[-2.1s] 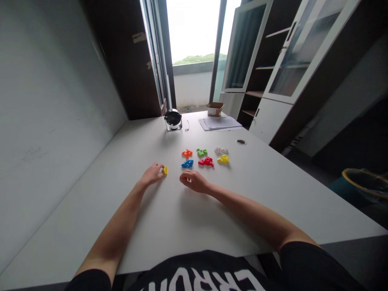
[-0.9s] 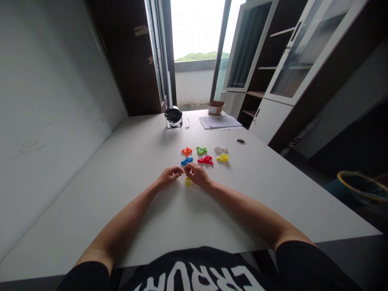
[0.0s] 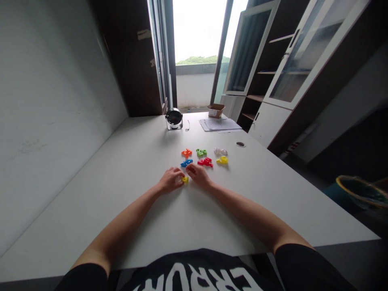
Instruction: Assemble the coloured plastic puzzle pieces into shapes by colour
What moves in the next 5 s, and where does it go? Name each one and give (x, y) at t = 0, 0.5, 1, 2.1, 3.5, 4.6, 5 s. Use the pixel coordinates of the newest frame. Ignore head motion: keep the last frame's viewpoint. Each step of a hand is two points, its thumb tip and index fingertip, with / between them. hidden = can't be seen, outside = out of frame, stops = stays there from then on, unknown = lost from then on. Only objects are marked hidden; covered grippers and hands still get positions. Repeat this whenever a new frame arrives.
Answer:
yellow plastic puzzle piece: (185, 180) (183, 172) stops
left hand: (184, 182)/(185, 179) (182, 173)/(183, 174) (182, 173)/(183, 171) (181, 171)/(182, 172) (183, 176)/(183, 173) stops

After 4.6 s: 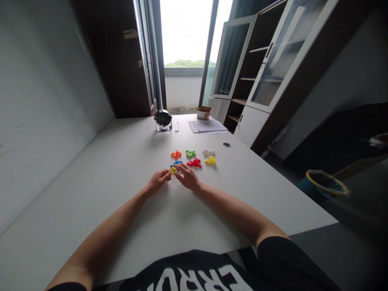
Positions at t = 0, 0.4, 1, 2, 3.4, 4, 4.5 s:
yellow plastic puzzle piece: (173, 171) (173, 172) (204, 154) hidden (209, 159) hidden hidden
left hand: (171, 173)/(171, 179) (173, 175)/(172, 181) (172, 177)/(175, 178) (172, 179)/(175, 179) (172, 179)/(175, 180) (159, 171)/(162, 172) (162, 184)/(163, 171)
right hand: (175, 174)/(173, 168) (173, 177)/(171, 170) (203, 157)/(204, 152) unknown

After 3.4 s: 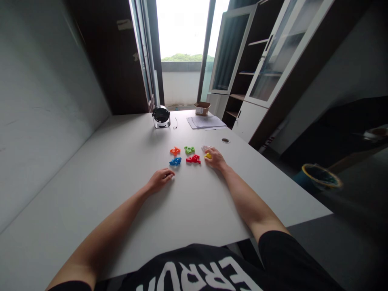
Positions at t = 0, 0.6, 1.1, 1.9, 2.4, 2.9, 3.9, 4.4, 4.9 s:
left hand: (172, 176)/(175, 177) (159, 168)/(161, 168) (162, 181)/(162, 168) (164, 188)/(165, 170) unknown
right hand: (206, 158)/(205, 154) (187, 161)/(183, 159) (168, 185)/(164, 173) (169, 188)/(166, 171) (169, 188)/(166, 171) unknown

